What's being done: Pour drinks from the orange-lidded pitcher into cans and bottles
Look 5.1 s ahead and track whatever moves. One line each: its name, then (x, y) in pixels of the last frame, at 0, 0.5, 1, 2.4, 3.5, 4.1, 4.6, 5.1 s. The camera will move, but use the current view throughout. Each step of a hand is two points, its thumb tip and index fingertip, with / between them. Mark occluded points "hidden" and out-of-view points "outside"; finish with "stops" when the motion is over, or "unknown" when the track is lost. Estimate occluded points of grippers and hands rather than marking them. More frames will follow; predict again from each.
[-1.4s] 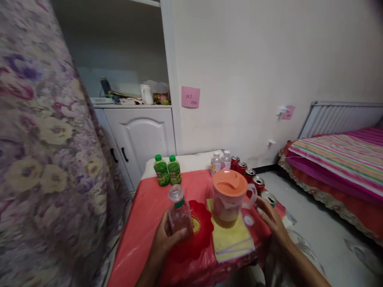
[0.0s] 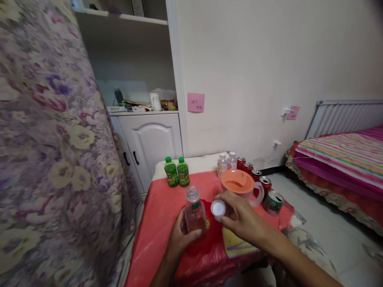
clear plastic bottle: (195, 214) (200, 219) (200, 219) (199, 220) (199, 218) (197, 218) (196, 215) (196, 213)
white bottle cap: (218, 208) (206, 194) (200, 191) (198, 192) (199, 192) (198, 192) (195, 190) (196, 189)
left hand: (200, 229)/(192, 207) (205, 235)/(199, 207) (204, 236)/(200, 208) (203, 237)/(200, 208) (203, 235)/(199, 207) (202, 233)/(197, 207) (200, 227)/(193, 205) (202, 227)/(194, 205)
right hand: (220, 218)/(213, 204) (209, 203)/(200, 185) (206, 197)/(189, 194) (206, 194)/(190, 189) (204, 196)/(194, 190) (202, 199)/(194, 196) (196, 198)/(187, 189) (196, 200)/(187, 188)

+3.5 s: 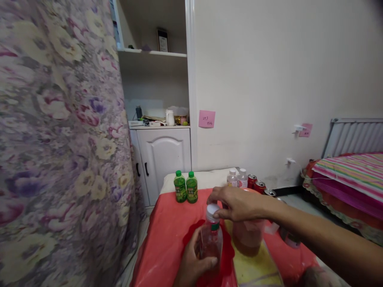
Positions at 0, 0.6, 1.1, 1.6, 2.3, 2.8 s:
clear plastic bottle: (211, 240) (209, 240) (207, 236) (209, 234) (210, 200) (210, 194)
white bottle cap: (212, 210) (211, 209) (208, 207) (209, 206) (211, 175) (213, 175)
left hand: (216, 260)/(210, 227) (215, 258)/(208, 226) (212, 251)/(204, 224) (214, 250)/(205, 224) (196, 230)/(190, 218) unknown
right hand: (218, 215)/(207, 207) (215, 218)/(207, 214) (210, 216)/(201, 205) (209, 218)/(200, 204) (211, 181)/(205, 175) (215, 182)/(206, 178)

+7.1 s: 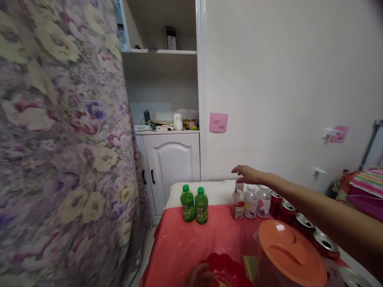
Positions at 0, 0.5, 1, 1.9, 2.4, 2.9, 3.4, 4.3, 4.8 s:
green plastic bottle: (202, 206) (201, 209) (207, 213) outside outside outside outside outside outside
green bottle cap: (200, 190) (200, 191) (212, 191) (241, 270) outside (244, 285) (244, 280) outside outside
right hand: (233, 181)/(230, 176) (199, 199)/(197, 194) (211, 200)/(207, 194) outside/(242, 272) outside outside/(233, 286) outside/(233, 281) outside outside

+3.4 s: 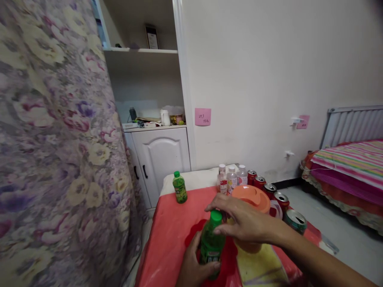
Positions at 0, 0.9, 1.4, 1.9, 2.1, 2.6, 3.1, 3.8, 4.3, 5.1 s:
green plastic bottle: (212, 242) (209, 241) (202, 237) (205, 232) (205, 232) (201, 232) (204, 234) (207, 235) (209, 237) (213, 239)
green bottle cap: (216, 216) (227, 215) (283, 247) (277, 239) (275, 242) (278, 247) stops
left hand: (219, 263)/(211, 228) (215, 258)/(207, 227) (210, 246)/(203, 234) (216, 240)/(206, 228) (216, 238)/(205, 226) (212, 237)/(202, 225) (211, 240)/(203, 227) (215, 244)/(206, 222) (215, 250)/(209, 223) (218, 259)/(211, 227)
right hand: (217, 229)/(208, 215) (228, 223)/(222, 213) (284, 251)/(282, 246) (281, 245)/(277, 239) (280, 247)/(275, 240) (285, 238)/(281, 231) (274, 209)/(268, 210) (274, 205)/(277, 219) (272, 192)/(280, 208) (258, 183)/(271, 196)

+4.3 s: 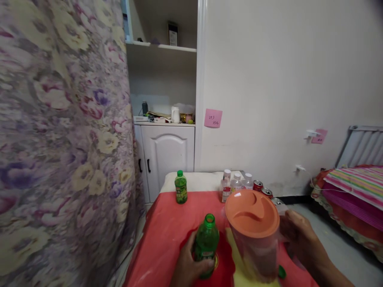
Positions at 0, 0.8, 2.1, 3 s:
orange-lidded pitcher: (254, 236) (258, 233) (257, 222) (258, 218)
left hand: (212, 263)/(208, 231) (214, 274)/(210, 236) (215, 274)/(212, 239) unknown
right hand: (285, 210)/(291, 229) (270, 197)/(284, 214) (257, 188)/(268, 198) (255, 185)/(267, 194)

